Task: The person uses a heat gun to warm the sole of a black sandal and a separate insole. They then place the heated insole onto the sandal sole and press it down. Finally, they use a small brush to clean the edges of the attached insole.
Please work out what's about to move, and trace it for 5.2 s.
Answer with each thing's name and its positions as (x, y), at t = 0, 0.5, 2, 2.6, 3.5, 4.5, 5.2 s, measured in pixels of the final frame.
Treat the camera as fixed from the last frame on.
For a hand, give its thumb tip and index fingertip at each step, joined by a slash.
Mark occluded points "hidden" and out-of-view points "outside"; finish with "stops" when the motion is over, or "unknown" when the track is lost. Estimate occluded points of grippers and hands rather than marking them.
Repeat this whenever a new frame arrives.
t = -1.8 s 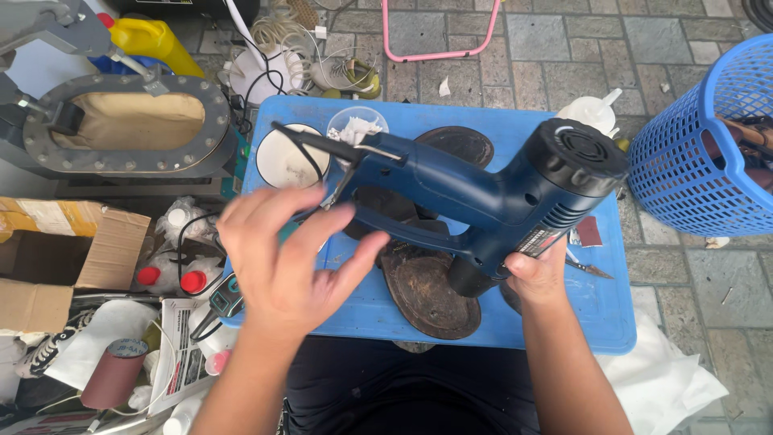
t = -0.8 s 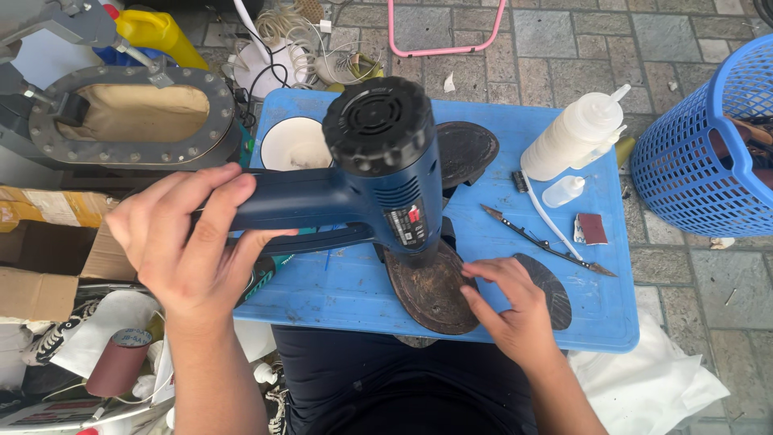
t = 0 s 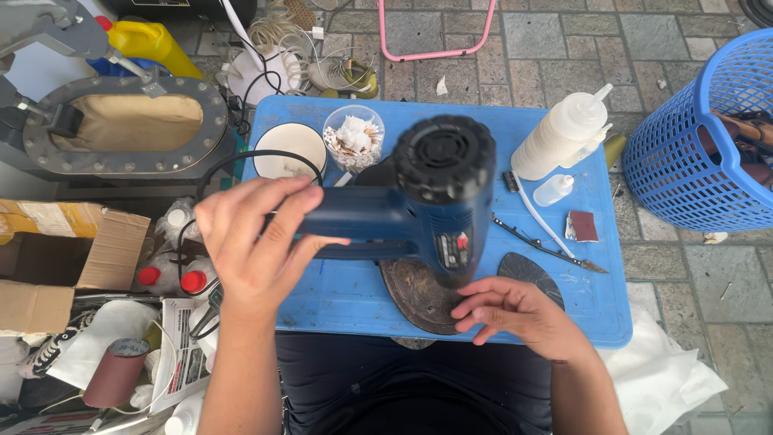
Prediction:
blue heat gun: (411, 208) (378, 236) (406, 233) (354, 255) (352, 219) (332, 228) (435, 217)
left hand: (347, 237)/(313, 191) (306, 263)/(264, 219) (339, 254)/(309, 216) (288, 274)/(247, 245) (287, 242)/(241, 211) (279, 243)/(230, 220) (372, 237)/(352, 179)
right hand: (481, 310)/(464, 295) (512, 289)/(525, 290) (476, 356)/(474, 254) (482, 353)/(471, 253) (486, 352)/(475, 250) (475, 345)/(467, 258) (467, 261)/(463, 214)

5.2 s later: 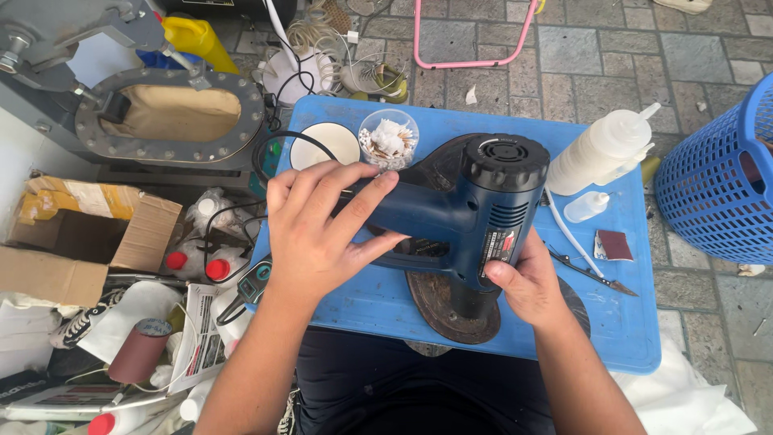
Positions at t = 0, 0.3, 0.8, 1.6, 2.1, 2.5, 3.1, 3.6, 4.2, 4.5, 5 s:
blue heat gun: (469, 220) (465, 219) (469, 215) (0, 22) (56, 84) (114, 96) (164, 92) (173, 107) stops
black oval sole pad: (572, 308) (572, 308) (572, 308) (572, 308) (572, 308) (572, 308) (572, 308) (530, 216) (446, 223) (432, 185) (550, 213)
black sandal: (442, 292) (442, 292) (442, 292) (442, 292) (442, 292) (442, 292) (442, 292) (442, 292) (442, 292) (442, 292) (433, 266)
left hand: (401, 236)/(388, 178) (403, 236)/(405, 182) (427, 236)/(416, 176) (217, 166)/(160, 129) (164, 176)/(137, 187) (191, 157)/(180, 172) (206, 141)/(167, 160) unknown
right hand: (491, 267)/(488, 220) (493, 259)/(486, 216) (496, 253)/(490, 212) (462, 245)/(470, 175) (496, 253)/(493, 216) (522, 252)/(516, 228) (546, 244)/(547, 232) (541, 291)/(566, 252) (469, 305)/(471, 282) (488, 281)/(501, 234) (579, 259)/(567, 253)

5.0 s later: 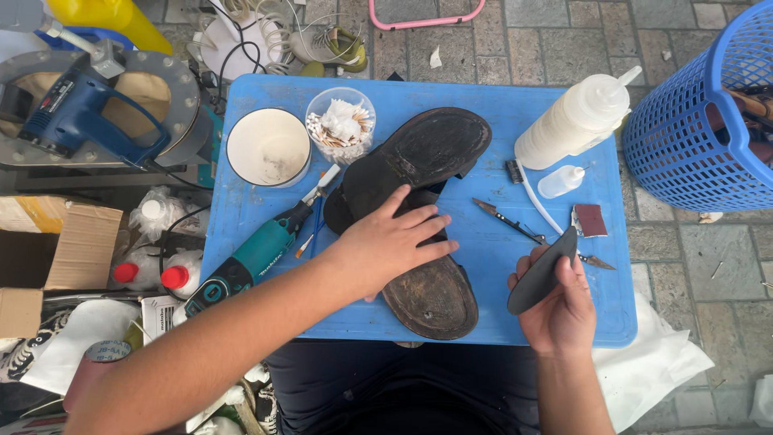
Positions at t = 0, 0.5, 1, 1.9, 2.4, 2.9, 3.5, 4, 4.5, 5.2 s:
black oval sole pad: (542, 272) (582, 290) (477, 298) (459, 293) (456, 293) (450, 298) (447, 298) stops
black sandal: (413, 268) (460, 216) (419, 296) (427, 330) (431, 329) (426, 330) (426, 329) (428, 329) (432, 329) (437, 330)
left hand: (372, 289)/(455, 242) (455, 275)/(464, 157) (467, 352)/(369, 258) (398, 273)/(400, 230) (404, 270)/(409, 239) (404, 269)/(407, 239) (416, 272)/(410, 237) (418, 269)/(410, 237) (428, 261)/(415, 239) (433, 257)/(411, 241)
right hand: (567, 262)/(554, 255) (623, 285)/(604, 277) (492, 285)/(489, 257) (465, 289)/(467, 265) (464, 289)/(472, 264) (457, 291)/(465, 265) (452, 288)/(461, 263) (451, 285)/(460, 262) (449, 286)/(460, 263) (453, 289)/(467, 270)

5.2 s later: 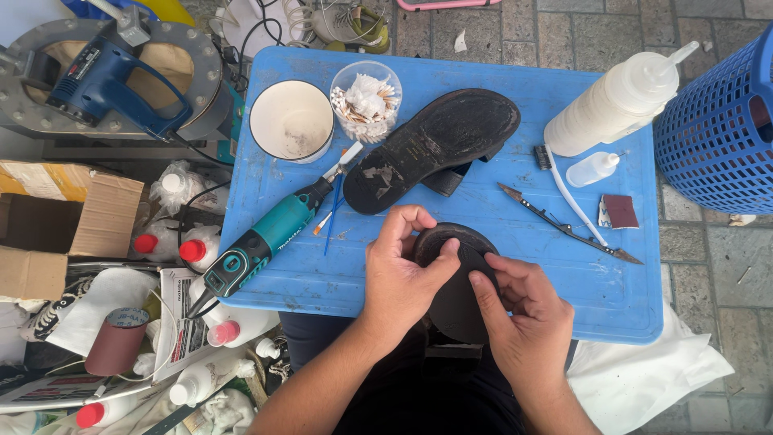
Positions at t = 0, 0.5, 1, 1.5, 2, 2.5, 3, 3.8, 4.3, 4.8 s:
black oval sole pad: (461, 292) (459, 288) (460, 283) (459, 285) (463, 284) (461, 283) (466, 266) (463, 261) stops
black sandal: (454, 320) (452, 318) (447, 316) (451, 314) (456, 311) (456, 311) (459, 297) stops
left hand: (456, 243)/(433, 225) (442, 241)/(437, 221) (429, 262)/(430, 217) (449, 253)/(441, 209) (447, 245)/(437, 205) (447, 247)/(440, 206) (435, 255)/(436, 195) (426, 245)/(432, 188) (437, 261)/(433, 194) (435, 250)/(431, 190)
right hand: (475, 278)/(490, 259) (482, 272)/(492, 257) (484, 269)/(495, 255) (482, 270)/(497, 263) (486, 281)/(496, 266) (488, 276)/(494, 270) (491, 259)/(498, 254) (491, 253)/(498, 250) (490, 255)/(495, 250) (484, 271)/(495, 248)

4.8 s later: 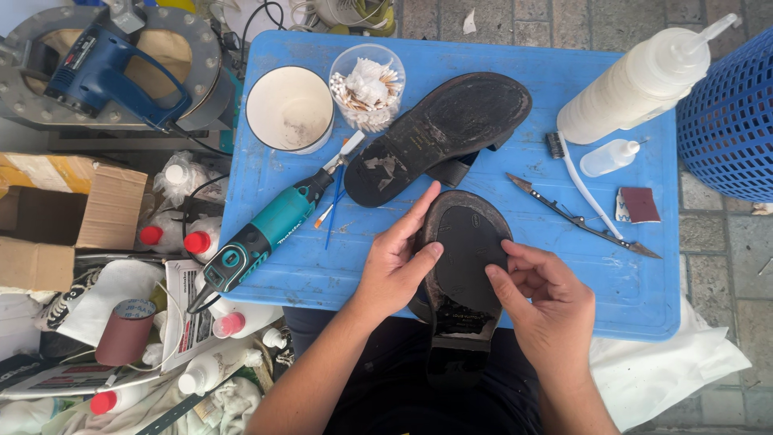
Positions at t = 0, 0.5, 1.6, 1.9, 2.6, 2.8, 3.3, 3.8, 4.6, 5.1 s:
black oval sole pad: (469, 256) (468, 257) (471, 259) (471, 256) (467, 256) (464, 253) (467, 246) (465, 240) stops
left hand: (440, 248)/(436, 185) (440, 250)/(437, 190) (498, 241)/(466, 196) (496, 235)/(462, 193) (486, 220)/(463, 193) (481, 220)/(463, 185) (437, 268)/(422, 189) (441, 259)/(418, 184) (448, 268)/(421, 183) (456, 275)/(420, 186)
right hand: (491, 271)/(504, 246) (492, 272)/(503, 258) (489, 271)/(501, 254) (490, 272)/(501, 253) (490, 275)/(497, 270) (492, 271)/(499, 267) (495, 267)/(503, 261) (489, 277)/(496, 255) (491, 277)/(486, 255) (493, 278)/(496, 254)

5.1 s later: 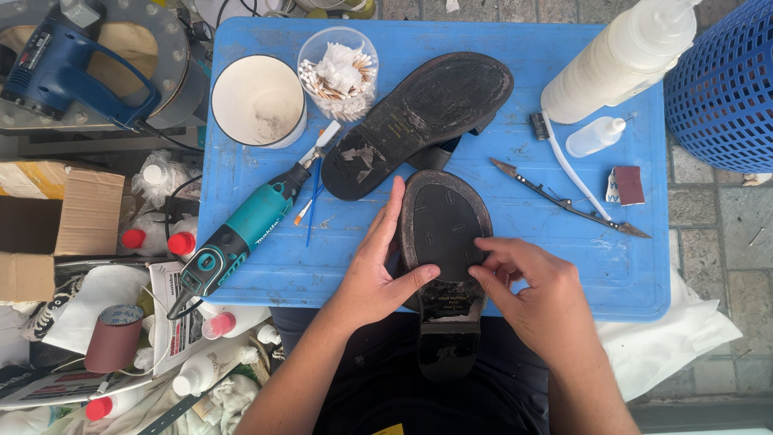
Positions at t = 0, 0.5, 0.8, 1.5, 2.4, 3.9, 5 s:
left hand: (438, 269)/(395, 179) (436, 268)/(395, 181) (435, 270)/(395, 181) (434, 274)/(396, 181) (430, 254)/(396, 173) (446, 256)/(400, 166) (418, 247)/(420, 171)
right hand: (476, 271)/(478, 245) (489, 264)/(485, 244) (484, 262)/(482, 246) (481, 259)/(493, 232) (486, 242)/(483, 212) (462, 266)/(468, 207) (467, 257)/(470, 215)

